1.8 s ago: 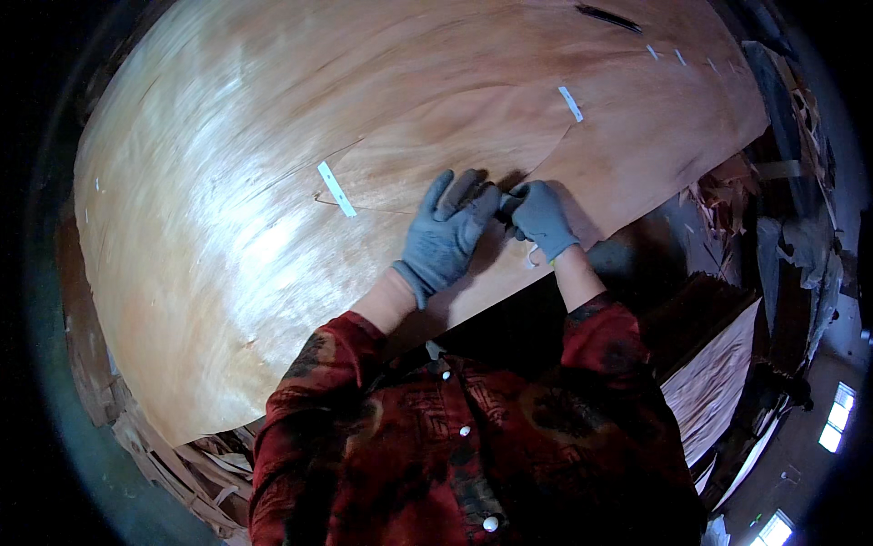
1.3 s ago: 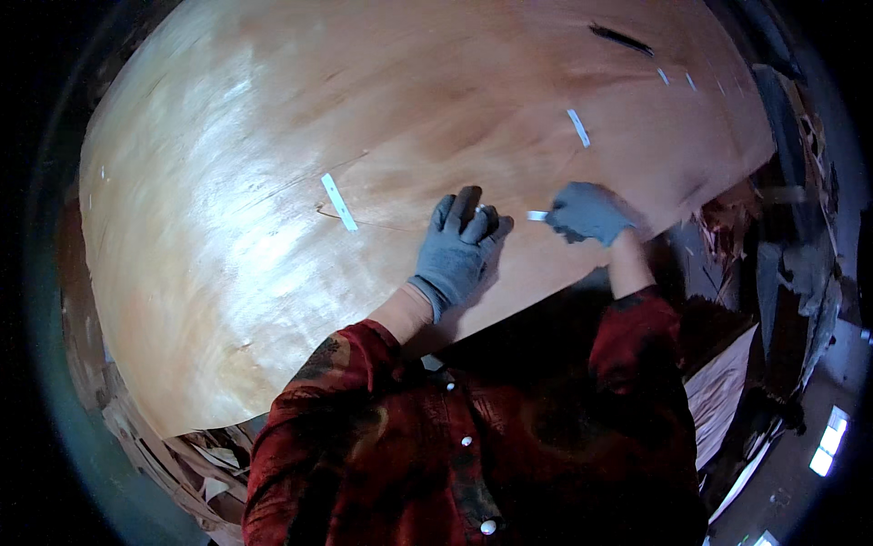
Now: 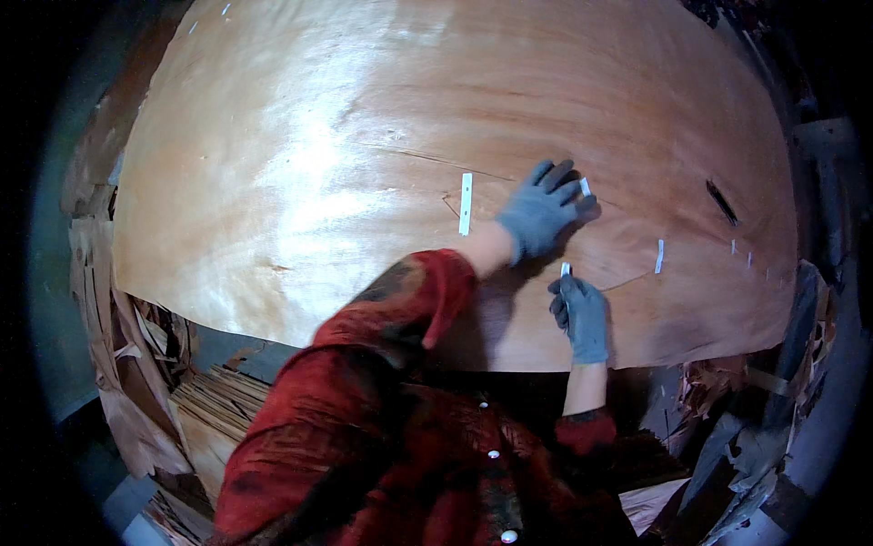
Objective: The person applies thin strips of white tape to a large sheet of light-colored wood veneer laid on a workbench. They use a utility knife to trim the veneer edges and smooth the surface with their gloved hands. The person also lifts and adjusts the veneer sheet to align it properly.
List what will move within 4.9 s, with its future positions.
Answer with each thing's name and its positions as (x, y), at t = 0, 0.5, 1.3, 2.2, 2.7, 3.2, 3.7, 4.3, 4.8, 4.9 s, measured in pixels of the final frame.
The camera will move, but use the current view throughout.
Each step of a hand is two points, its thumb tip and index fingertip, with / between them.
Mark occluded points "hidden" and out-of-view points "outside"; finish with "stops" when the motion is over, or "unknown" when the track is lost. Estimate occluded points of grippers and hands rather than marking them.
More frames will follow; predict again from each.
short white tape strip: (566, 272) (542, 257) (502, 194) (662, 368) (620, 286) (626, 294) (616, 305) (629, 225) (622, 211) (620, 209)
left hand: (572, 228)/(595, 201) (499, 198)/(493, 154) (484, 203)/(505, 174) (566, 219)/(590, 179) (596, 293)/(617, 247) (605, 295)/(631, 285) (601, 307)/(631, 289) (512, 228)/(512, 175) (508, 228)/(510, 177) (504, 225)/(503, 174)
right hand: (567, 276)/(555, 292) (542, 264)/(530, 273) (505, 193)/(506, 216) (657, 362)/(647, 360) (618, 291)/(606, 304) (614, 288)/(610, 305) (607, 309)/(593, 317) (618, 209)/(622, 234) (591, 204)/(622, 178) (616, 201)/(649, 188)

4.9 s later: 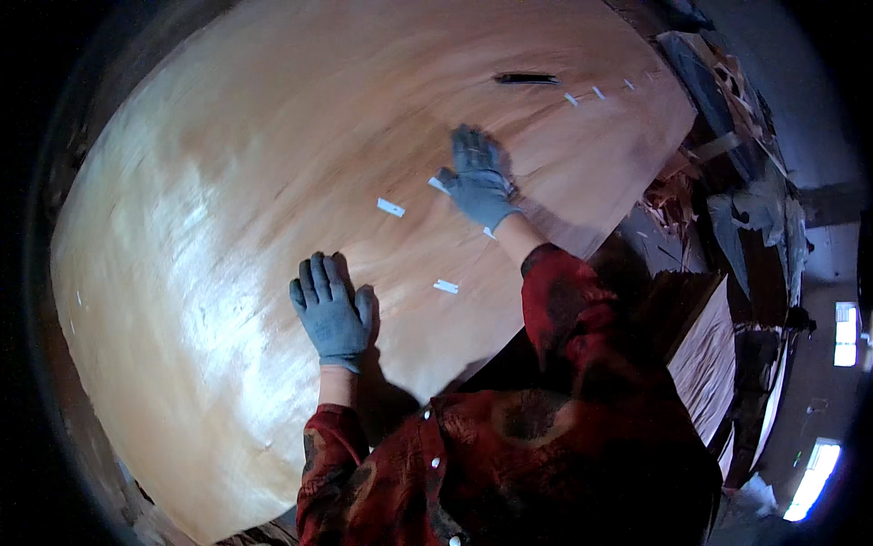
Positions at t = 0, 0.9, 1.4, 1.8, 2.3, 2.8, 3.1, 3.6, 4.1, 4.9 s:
black utility knife: (525, 78) (529, 87) (432, 212) (316, 379) (185, 448) (157, 459) (163, 467) (198, 522) outside outside
left hand: (364, 289)/(328, 258) (370, 289)/(338, 257) (423, 381)/(402, 367) (393, 544)/outside outside outside (192, 544)/(178, 545) (157, 498)/(141, 487) (156, 469)/(146, 452) (220, 507)/(217, 493)
right hand: (437, 175)/(456, 136) (541, 90)/(546, 88) (431, 213)/(426, 203) (307, 375)/(317, 375) (190, 448)/(184, 441) (161, 455)/(155, 449) (170, 461)/(161, 456) (204, 513)/(197, 508) outside (311, 544)/(310, 540)

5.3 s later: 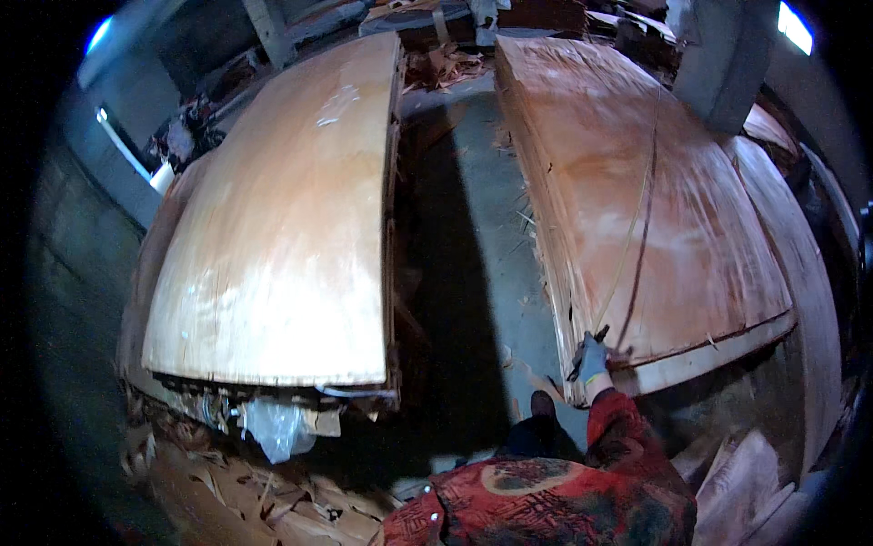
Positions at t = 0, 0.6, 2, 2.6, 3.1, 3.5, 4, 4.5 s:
large light wood veneer sheet: (286, 212) (286, 212) (286, 212) (235, 243) (301, 236) (301, 248) (307, 244) (323, 244)
black utility knife: (589, 352) (462, 348) (324, 422) (295, 421) (277, 403) (245, 389) (253, 365) (340, 348)
long thin bamboo stick: (638, 212) (417, 162) (294, 213) (266, 239) (270, 394) (255, 386) hidden hidden
left hand: (427, 450)/(407, 435) (264, 446)/(251, 434) (136, 358)/(143, 352) (147, 298)/(149, 308) (254, 320)/(255, 308) (215, 338)/(205, 302) (174, 388)/(170, 378) (244, 456)/(242, 459)
right hand: (585, 329)/(584, 339) (443, 340)/(444, 337) (317, 408)/(322, 410) (290, 404)/(297, 401) (267, 410)/(270, 411) (238, 390)/(250, 375) (240, 363)/(251, 354) (317, 356)/(321, 347)

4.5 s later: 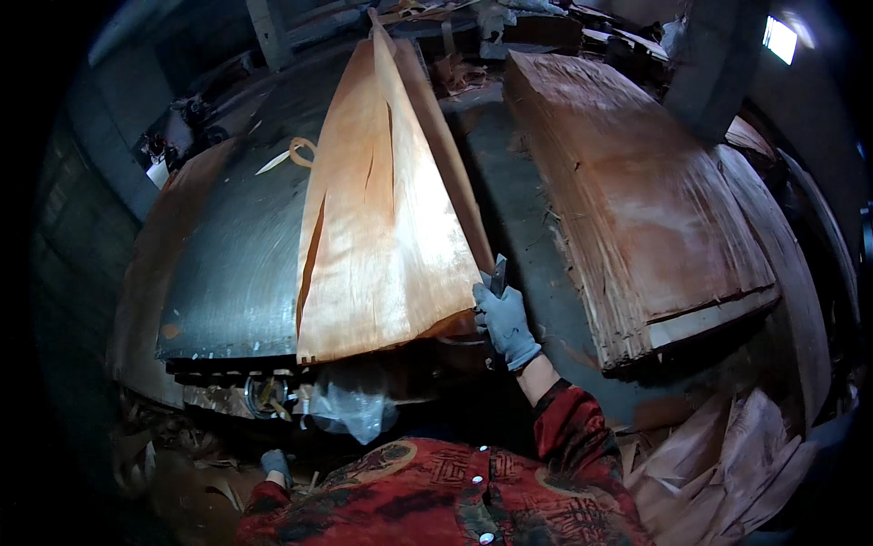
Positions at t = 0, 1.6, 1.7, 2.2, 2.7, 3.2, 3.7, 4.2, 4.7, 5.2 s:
large light wood veneer sheet: (389, 218) (276, 230) (281, 230) (253, 236) (231, 246) (274, 232) (303, 215) (308, 210) (304, 214) (305, 225)
black utility knife: (498, 277) (231, 334) (231, 336) (208, 344) (207, 345) (290, 332) (487, 250) (492, 242) (485, 240) (519, 293)
left hand: (283, 456)/(280, 460) (275, 516)/(273, 509) (273, 515)/(271, 509) (239, 475)/(242, 472) (182, 404)/(183, 396) (187, 347)/(177, 337) (180, 355)/(176, 355) (185, 343)/(180, 351) (182, 344)/(177, 352) (182, 372)/(177, 374)
right hand: (475, 286)/(469, 282) (219, 340)/(221, 347) (218, 341)/(221, 347) (195, 347)/(202, 340) (194, 346)/(205, 338) (282, 329)/(299, 328) (464, 250)/(493, 254) (475, 248)/(502, 244) (475, 250)/(493, 246) (504, 302)/(520, 298)

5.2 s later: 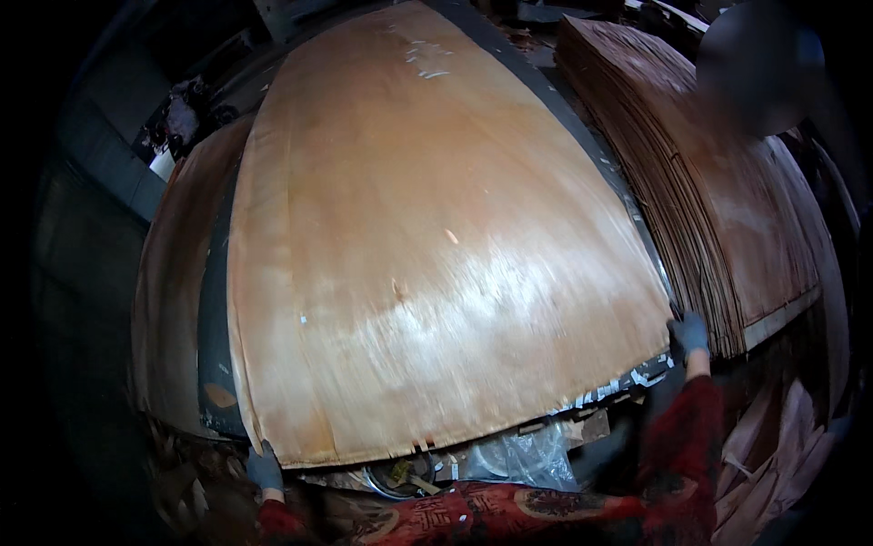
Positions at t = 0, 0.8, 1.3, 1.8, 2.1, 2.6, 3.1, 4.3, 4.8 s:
large light wood veneer sheet: (430, 239) (366, 252) (373, 260) (380, 259) (375, 258) (366, 242) (359, 256) (364, 375) (364, 375)
black utility knife: (677, 313) (569, 334) (488, 374) (476, 375) (472, 376) (480, 318) (477, 332) (488, 340) (488, 340)
left hand: (262, 446)/(252, 447) (246, 396)/(250, 402) (342, 387)/(295, 360) (319, 375)/(319, 375) (231, 367)/(231, 362) (221, 382)/(219, 381) (210, 380)/(210, 383) (377, 512)/(372, 516) (396, 513)/(386, 519)
right hand: (665, 323)/(674, 317) (576, 337)/(581, 310) (499, 376)/(508, 340) (494, 379)/(506, 344) (493, 380)/(507, 346) (489, 326)/(499, 299) (517, 358)/(528, 332) (445, 484)/(454, 475) (499, 499)/(503, 491)

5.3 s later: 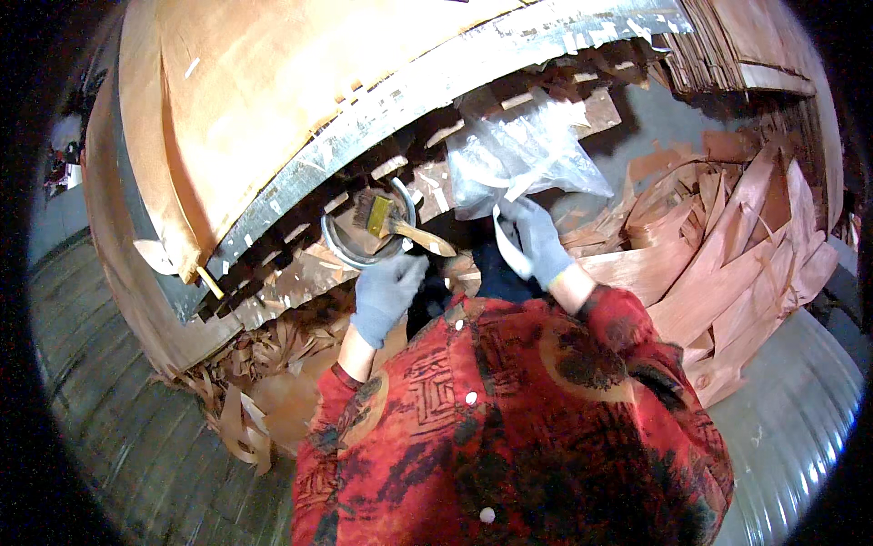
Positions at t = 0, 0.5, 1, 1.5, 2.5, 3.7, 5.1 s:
long white tape strip: (505, 235) (656, 188) (532, 200) (488, 240) (402, 250) (434, 177) (282, 289)
left hand: (425, 263)/(419, 264) (515, 206)/(517, 198) (513, 209)/(512, 199) (434, 223)/(414, 171) (387, 263)/(348, 232) (357, 224)/(326, 203) (250, 294)/(193, 254)
right hand: (502, 203)/(495, 212) (757, 204)/(756, 166) (559, 201)/(549, 193) (503, 194)/(493, 158) (403, 269)/(392, 197) (413, 236)/(403, 219) (300, 299)/(307, 287)

